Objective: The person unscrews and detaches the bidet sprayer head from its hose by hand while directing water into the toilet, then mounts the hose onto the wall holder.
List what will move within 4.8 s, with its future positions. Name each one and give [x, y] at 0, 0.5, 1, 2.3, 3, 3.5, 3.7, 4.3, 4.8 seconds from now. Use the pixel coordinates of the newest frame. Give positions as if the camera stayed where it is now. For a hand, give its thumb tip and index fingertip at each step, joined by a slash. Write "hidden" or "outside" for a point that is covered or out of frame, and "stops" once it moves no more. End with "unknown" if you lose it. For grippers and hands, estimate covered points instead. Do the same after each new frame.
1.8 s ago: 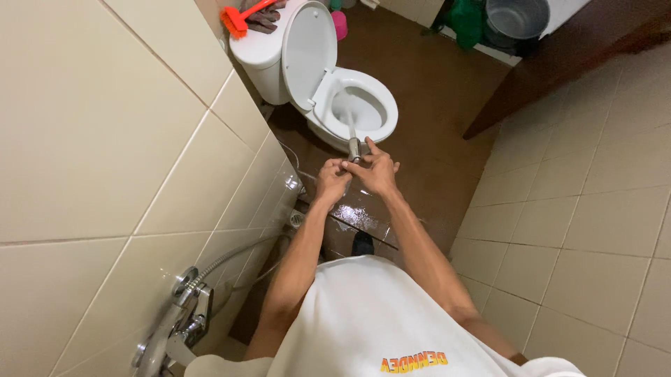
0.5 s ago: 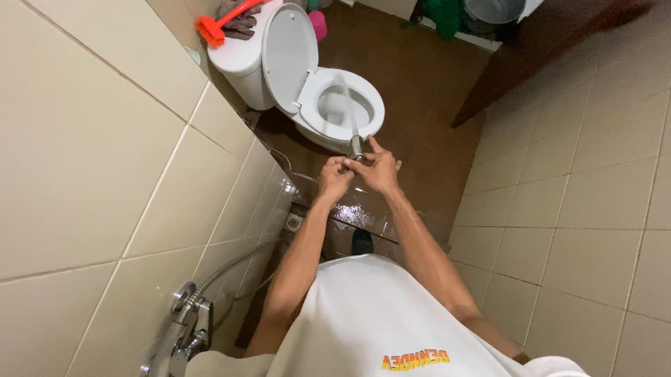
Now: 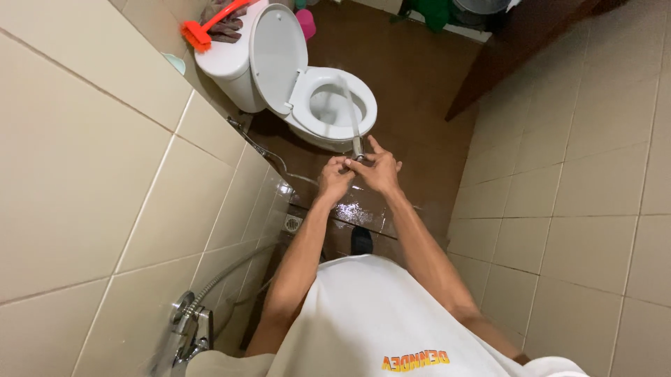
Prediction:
chrome bidet sprayer with hose: [359, 151] [362, 151] [366, 156] [375, 171] [368, 174] [361, 176] [359, 176] [344, 178] [336, 180]
left hand: [355, 173]/[352, 166] [358, 174]/[356, 166] [363, 176]/[363, 168] [370, 191]/[367, 186] [364, 193]/[361, 192] [357, 194]/[355, 198] [354, 196]/[352, 201] [344, 198]/[338, 207] [336, 199]/[335, 204]
right hand: [348, 164]/[355, 160] [353, 165]/[361, 160] [360, 169]/[363, 163] [368, 183]/[371, 183] [360, 183]/[362, 184] [354, 185]/[355, 189] [351, 186]/[352, 188] [340, 189]/[341, 192] [331, 192]/[333, 192]

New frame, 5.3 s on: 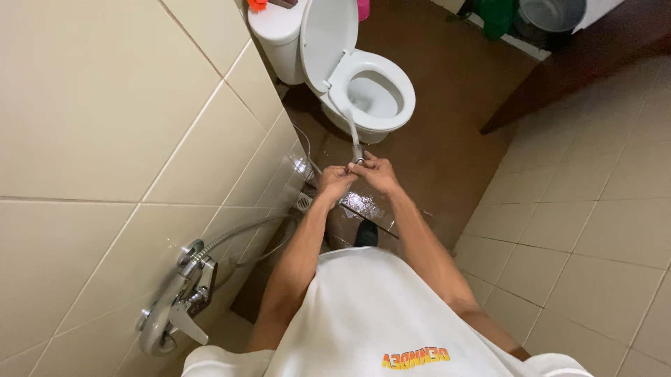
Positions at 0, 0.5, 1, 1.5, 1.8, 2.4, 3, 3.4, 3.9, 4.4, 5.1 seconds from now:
chrome bidet sprayer with hose: [358, 156] [357, 156] [358, 156] [358, 153] [360, 153] [368, 148] [375, 141] [380, 141] [385, 141] [391, 140] [401, 142]
left hand: [355, 177]/[356, 177] [355, 176]/[357, 177] [355, 178]/[356, 175] [358, 175]/[353, 169] [359, 176]/[355, 169] [363, 171]/[361, 164] [372, 164]/[368, 158] [376, 163]/[373, 156] [380, 163]/[377, 154] [386, 162]/[382, 155] [393, 164]/[389, 156]
right hand: [353, 168]/[354, 169] [352, 168]/[353, 167] [352, 169]/[354, 165] [354, 168]/[356, 162] [355, 168]/[358, 162] [362, 163]/[365, 156] [368, 156]/[372, 150] [373, 156]/[377, 151] [378, 155]/[383, 150] [384, 154]/[388, 148] [393, 155]/[397, 150]

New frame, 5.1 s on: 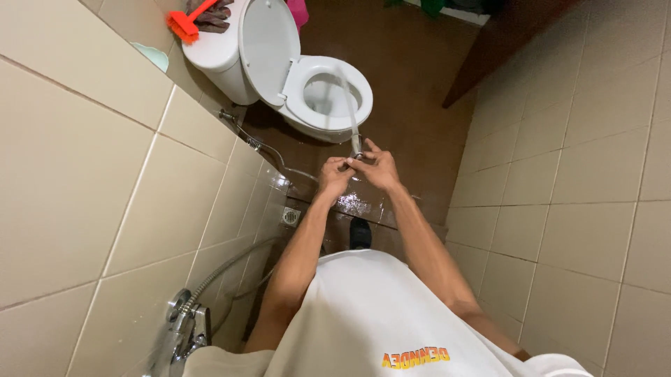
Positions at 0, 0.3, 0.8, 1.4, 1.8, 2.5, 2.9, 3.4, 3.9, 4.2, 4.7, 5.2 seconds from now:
chrome bidet sprayer with hose: [356, 148] [359, 149] [365, 153] [368, 155] [368, 157] [366, 154] [358, 160] [347, 166] [339, 168] [335, 170] [329, 170] [320, 174]
left hand: [355, 169]/[351, 162] [357, 171]/[352, 164] [362, 173]/[358, 167] [365, 174]/[363, 171] [365, 176]/[364, 173] [362, 173]/[358, 176] [356, 179]/[351, 183] [346, 185]/[343, 193] [339, 189]/[339, 193] [336, 190]/[335, 196] [331, 192]/[329, 195] [324, 194]/[321, 198]
right hand: [351, 162]/[354, 156] [354, 165]/[357, 160] [358, 166]/[361, 162] [361, 167]/[364, 164] [362, 168]/[365, 167] [358, 164]/[361, 166] [352, 171]/[355, 170] [341, 178]/[345, 178] [333, 181]/[337, 182] [329, 183]/[334, 183] [324, 184]/[331, 183] [315, 187]/[321, 185]

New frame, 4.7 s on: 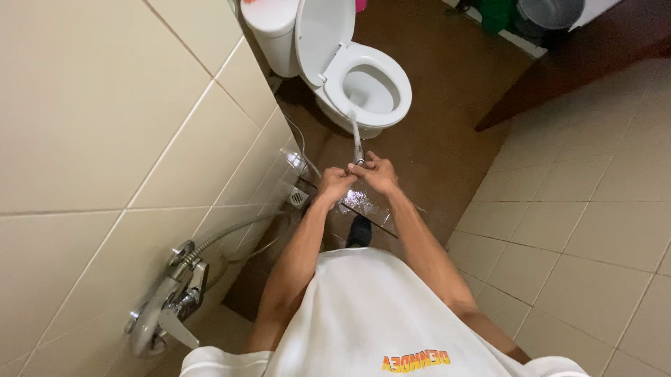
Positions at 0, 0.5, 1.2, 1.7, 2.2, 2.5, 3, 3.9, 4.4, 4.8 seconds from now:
chrome bidet sprayer with hose: [359, 156] [350, 157] [350, 152] [352, 147] [351, 144] [352, 143] [357, 143] [374, 141] [380, 139] [383, 138]
left hand: [355, 178]/[351, 181] [347, 178]/[343, 181] [348, 175]/[347, 174] [349, 171]/[347, 169] [349, 168]/[347, 164] [351, 166]/[348, 162] [354, 166]/[350, 159] [367, 164]/[367, 158] [373, 161]/[370, 155] [375, 160]/[375, 153]
right hand: [352, 168]/[357, 169] [342, 169]/[347, 168] [344, 165]/[350, 162] [345, 161]/[350, 157] [344, 159]/[350, 154] [344, 159]/[350, 153] [350, 158]/[356, 151] [364, 155]/[370, 149] [370, 153]/[376, 149] [374, 151]/[381, 146]

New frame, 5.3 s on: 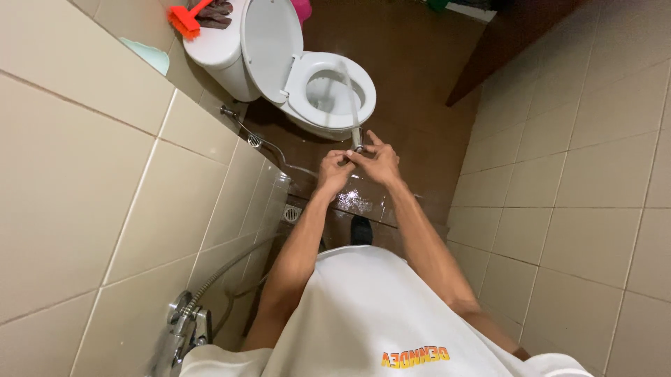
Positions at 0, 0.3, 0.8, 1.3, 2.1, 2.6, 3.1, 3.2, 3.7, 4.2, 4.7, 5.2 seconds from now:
chrome bidet sprayer with hose: [356, 141] [362, 144] [367, 145] [369, 148] [372, 154] [372, 158] [369, 162] [368, 163] [360, 166] [352, 169] [345, 170] [340, 177]
left hand: [355, 164]/[354, 157] [359, 165]/[357, 160] [363, 167]/[364, 162] [364, 169]/[363, 165] [367, 175]/[368, 172] [368, 178]/[366, 179] [364, 182]/[362, 186] [362, 183]/[359, 188] [355, 184]/[349, 191] [349, 188]/[344, 193] [344, 189]/[337, 197] [340, 195]/[334, 204]
right hand: [349, 155]/[356, 149] [355, 156]/[360, 152] [359, 157]/[364, 153] [361, 159]/[367, 157] [365, 166]/[370, 166] [363, 169]/[369, 171] [361, 173]/[365, 175] [360, 173]/[364, 174] [351, 175]/[354, 175] [344, 179]/[346, 179] [338, 184]/[343, 186] [333, 189]/[338, 190]

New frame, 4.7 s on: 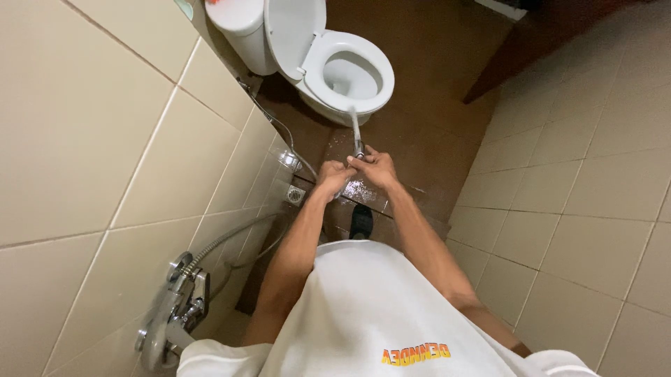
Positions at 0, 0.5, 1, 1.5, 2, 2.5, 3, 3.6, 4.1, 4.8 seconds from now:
chrome bidet sprayer with hose: [359, 151] [353, 157] [346, 157] [341, 156] [336, 157] [332, 153] [330, 147] [333, 142] [341, 138] [353, 131]
left hand: [354, 170]/[347, 177] [350, 176]/[343, 184] [345, 177]/[340, 184] [340, 176]/[335, 185] [337, 178]/[337, 180] [336, 174]/[328, 169] [333, 171]/[331, 168] [334, 166]/[333, 160] [341, 162]/[341, 156] [350, 155]/[350, 149]
right hand: [351, 163]/[354, 166] [345, 167]/[349, 170] [339, 167]/[343, 170] [335, 168]/[339, 169] [331, 171]/[339, 173] [328, 167]/[331, 162] [326, 164]/[332, 151] [329, 162]/[330, 153] [336, 156]/[338, 146] [346, 148]/[350, 137]

